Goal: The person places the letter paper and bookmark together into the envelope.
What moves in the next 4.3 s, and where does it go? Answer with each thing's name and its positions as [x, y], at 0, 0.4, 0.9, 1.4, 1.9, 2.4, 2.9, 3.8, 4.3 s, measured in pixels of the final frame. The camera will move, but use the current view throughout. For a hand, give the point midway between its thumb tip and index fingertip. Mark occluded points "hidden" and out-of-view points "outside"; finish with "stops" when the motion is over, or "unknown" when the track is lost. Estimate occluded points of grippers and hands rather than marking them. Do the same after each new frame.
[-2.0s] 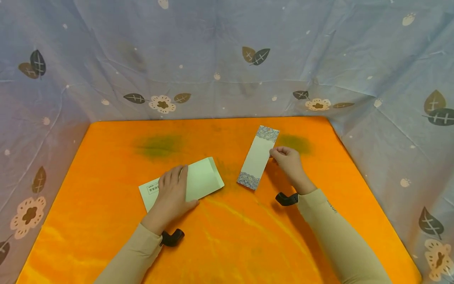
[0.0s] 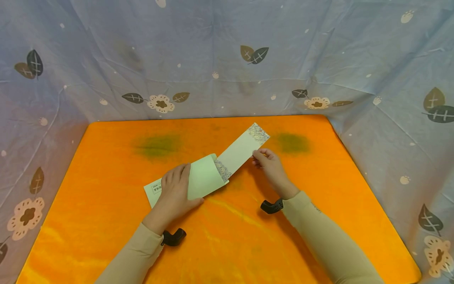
white paper bookmark with patterned ends: [240, 152] [235, 155] [235, 157] [235, 158] [235, 158] [232, 160] [232, 160] [228, 163] [225, 165]

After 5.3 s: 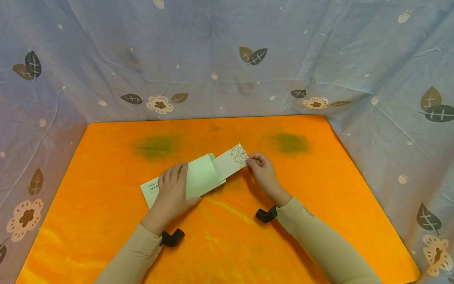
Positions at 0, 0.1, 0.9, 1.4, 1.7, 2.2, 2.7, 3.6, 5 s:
right hand: [248, 159] [248, 159] [244, 162] [243, 164] [242, 164] [240, 165] [237, 167] [235, 169] [228, 174]

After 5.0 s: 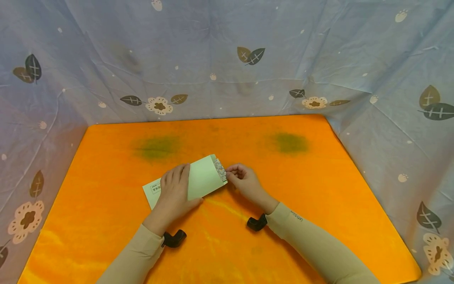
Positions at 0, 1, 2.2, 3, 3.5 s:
right hand: [227, 174] [223, 177] [223, 172] [227, 167] [229, 164]

